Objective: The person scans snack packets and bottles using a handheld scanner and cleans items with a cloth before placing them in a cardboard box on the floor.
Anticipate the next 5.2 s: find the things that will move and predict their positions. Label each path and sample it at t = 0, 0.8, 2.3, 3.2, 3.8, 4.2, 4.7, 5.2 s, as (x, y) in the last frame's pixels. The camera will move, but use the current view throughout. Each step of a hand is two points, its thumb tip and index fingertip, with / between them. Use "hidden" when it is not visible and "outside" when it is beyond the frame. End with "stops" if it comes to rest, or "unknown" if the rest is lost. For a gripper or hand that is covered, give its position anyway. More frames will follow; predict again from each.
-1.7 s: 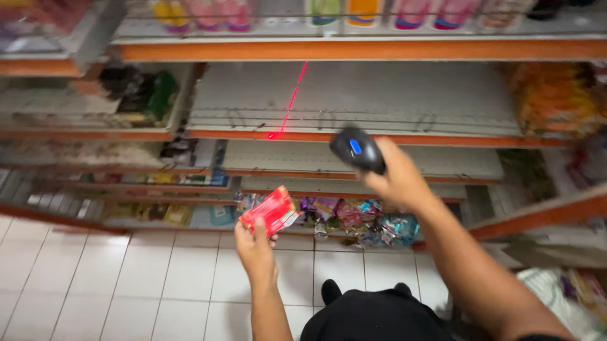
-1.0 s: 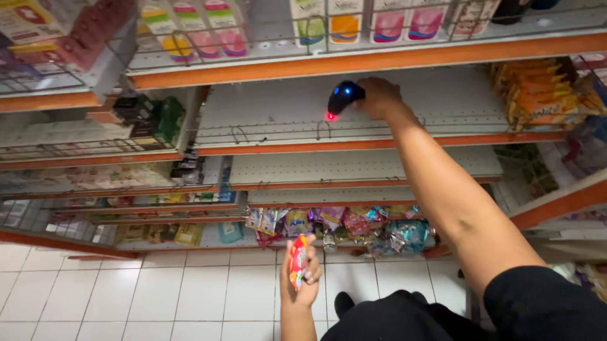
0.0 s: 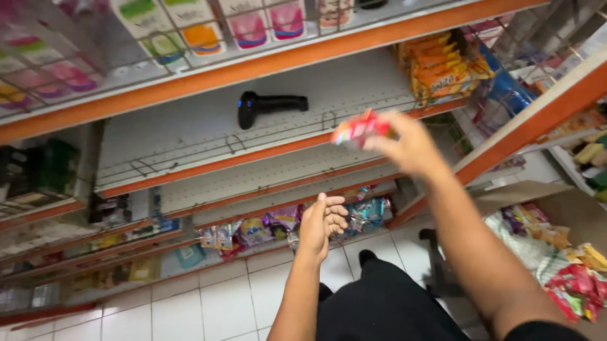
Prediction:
red Jelita packet: (361, 129) (375, 45) hidden hidden hidden hidden hidden hidden
red Jelita packet: hidden hidden hidden hidden hidden hidden (557, 303) (532, 266)
white and green checked cloth: (526, 251) hidden (562, 255) (563, 246) outside (554, 241) (598, 237) outside
left hand: (321, 196)/(341, 201) (432, 111)/(426, 113) (480, 266)/(477, 271) (521, 264)/(510, 267) (509, 249)/(503, 239) (461, 223)/(455, 234) (486, 219)/(481, 224) (502, 243)/(503, 247)
right hand: (366, 146)/(369, 126) (376, 28)/(378, 11) (534, 283)/(541, 287) (519, 275)/(522, 274) (522, 242)/(513, 232) (539, 279)/(546, 268) (538, 295)/(533, 297) (551, 278)/(548, 279)

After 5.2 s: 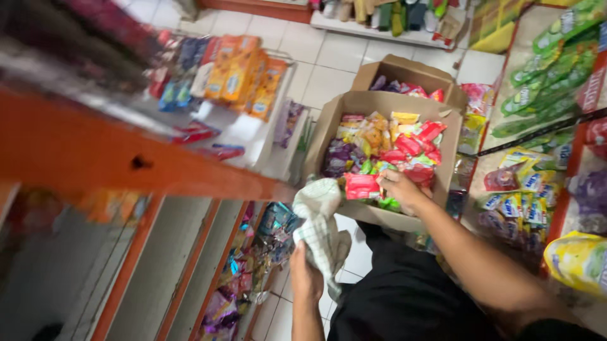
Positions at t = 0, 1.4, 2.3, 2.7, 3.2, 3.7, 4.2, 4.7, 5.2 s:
red Jelita packet: (361, 187) outside (264, 255) (255, 282) (243, 314) outside outside (268, 329) (267, 315)
white and green checked cloth: (321, 227) outside (273, 266) (264, 283) (261, 320) outside outside (273, 330) (270, 313)
left hand: (301, 242)/(313, 229) outside (256, 283)/(249, 271) (253, 298)/(253, 288) (243, 336)/(237, 327) outside outside outside outside/(252, 338)
right hand: (378, 182)/(377, 186) (253, 331)/(247, 323) (276, 252)/(271, 254) (273, 263)/(257, 264) (253, 292)/(249, 294) (253, 330)/(246, 329) outside (272, 310)/(270, 309) (271, 286)/(276, 287)

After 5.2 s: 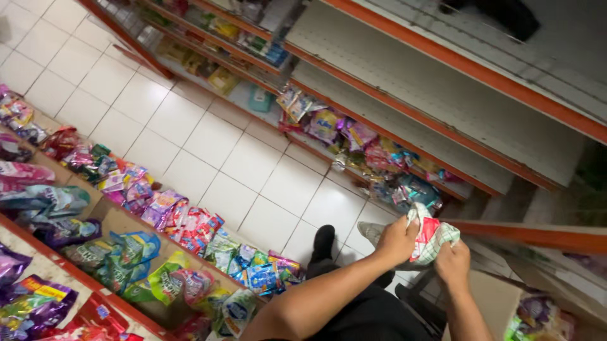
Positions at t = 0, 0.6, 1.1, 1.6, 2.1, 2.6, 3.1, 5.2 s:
red Jelita packet: (425, 237) (465, 256) (503, 274) (492, 282) (474, 238) (448, 223) (492, 218) outside
white and green checked cloth: (429, 242) (468, 272) (440, 269) (449, 228) (435, 233) (430, 219) (498, 324) (473, 325)
left hand: (417, 221)/(415, 224) (524, 295)/(503, 287) (490, 272)/(480, 262) (540, 266)/(539, 260) (508, 271)/(520, 235) (465, 215)/(472, 209) (533, 249)/(531, 216) outside
right hand: (442, 237)/(434, 240) (530, 292)/(521, 280) (564, 294)/(551, 283) (569, 321)/(571, 290) (524, 252)/(526, 234) (505, 237)/(500, 225) outside outside

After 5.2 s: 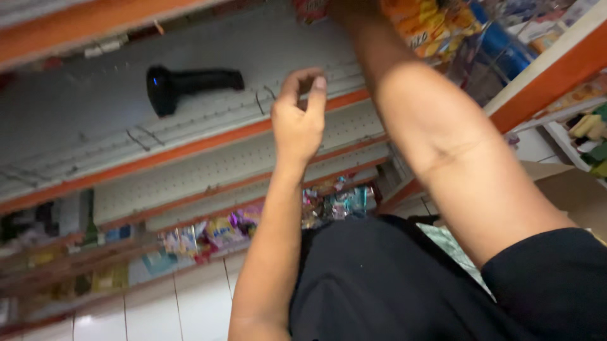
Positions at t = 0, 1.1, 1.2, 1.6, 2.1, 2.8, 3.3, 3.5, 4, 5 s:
red Jelita packet: (311, 9) (289, 21) stops
red Jelita packet: hidden (516, 296) (516, 296) (516, 296) (516, 296) (535, 295) (426, 261) (356, 277) (286, 298) (282, 309)
white and green checked cloth: (451, 251) (451, 251) (451, 251) (446, 255) (409, 253) (395, 261) (361, 262) (332, 263) (276, 300) (309, 297)
left hand: (320, 83)/(318, 74) (432, 199)/(430, 205) (449, 220)/(445, 226) (470, 260)/(462, 244) (429, 232)/(423, 233) (430, 225)/(427, 225) (363, 246)/(392, 251) (328, 271)/(338, 255) (287, 315)/(286, 302) (252, 281)/(264, 272)
right hand: (307, 30)/(314, 6) (445, 212)/(443, 209) (462, 238)/(461, 236) (473, 276)/(474, 279) (500, 266)/(504, 268) (517, 283)/(524, 282) (428, 271)/(413, 255) (353, 294)/(341, 273) (286, 325)/(279, 307) (324, 302)/(319, 301)

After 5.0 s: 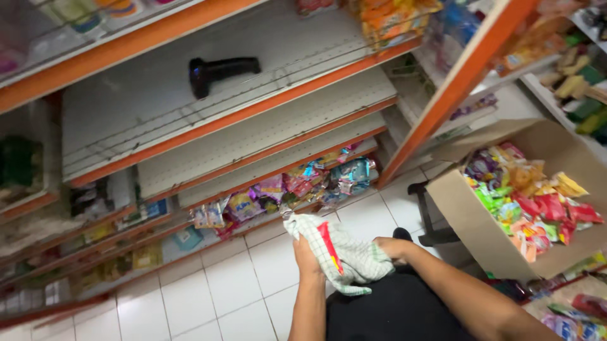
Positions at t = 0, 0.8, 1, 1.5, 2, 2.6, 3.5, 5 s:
red Jelita packet: (330, 246) (364, 191) (373, 186) (395, 172) (417, 158) (371, 176) (306, 227) (416, 185)
white and green checked cloth: (341, 256) (365, 216) (379, 217) (428, 191) (431, 174) (394, 187) (328, 220) (444, 203)
left hand: (302, 223)/(311, 217) (348, 204)/(352, 200) (364, 200)/(367, 197) (393, 180)/(399, 172) (381, 180)/(383, 176) (373, 177)/(374, 180) (283, 217)/(294, 224) (396, 170)/(395, 188)
right hand: (361, 249)/(355, 251) (370, 220)/(369, 209) (383, 212)/(379, 196) (424, 179)/(418, 167) (432, 152)/(423, 146) (387, 171)/(376, 166) (319, 197)/(317, 192) (435, 178)/(429, 172)

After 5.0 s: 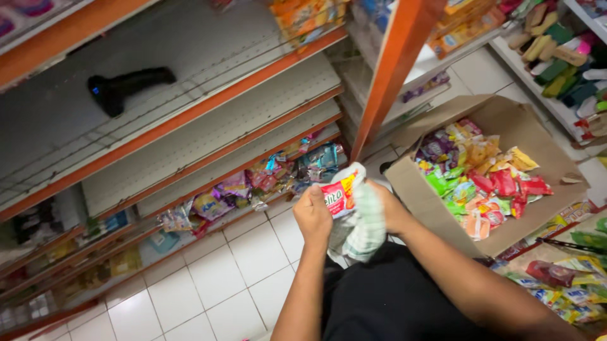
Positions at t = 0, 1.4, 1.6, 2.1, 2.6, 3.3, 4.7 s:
black handheld barcode scanner: (126, 88) (126, 88) (126, 88) (126, 88) (126, 88) (126, 88) (111, 98)
red Jelita packet: (338, 197) (416, 150) (402, 146) (421, 143) (440, 140) (395, 141) (91, 312)
white and green checked cloth: (360, 216) (428, 162) (426, 159) (433, 166) (442, 168) (485, 171) hidden
left hand: (314, 186)/(322, 200) (436, 159)/(422, 138) (432, 154)/(417, 127) (434, 160)/(423, 130) (450, 157)/(447, 132) (370, 128)/(387, 126) outside/(90, 313)
right hand: (355, 188)/(349, 181) (417, 127)/(403, 123) (420, 146)/(411, 127) (426, 139)/(418, 133) (440, 138)/(429, 129) (540, 143)/(532, 135) (81, 118)/(61, 88)

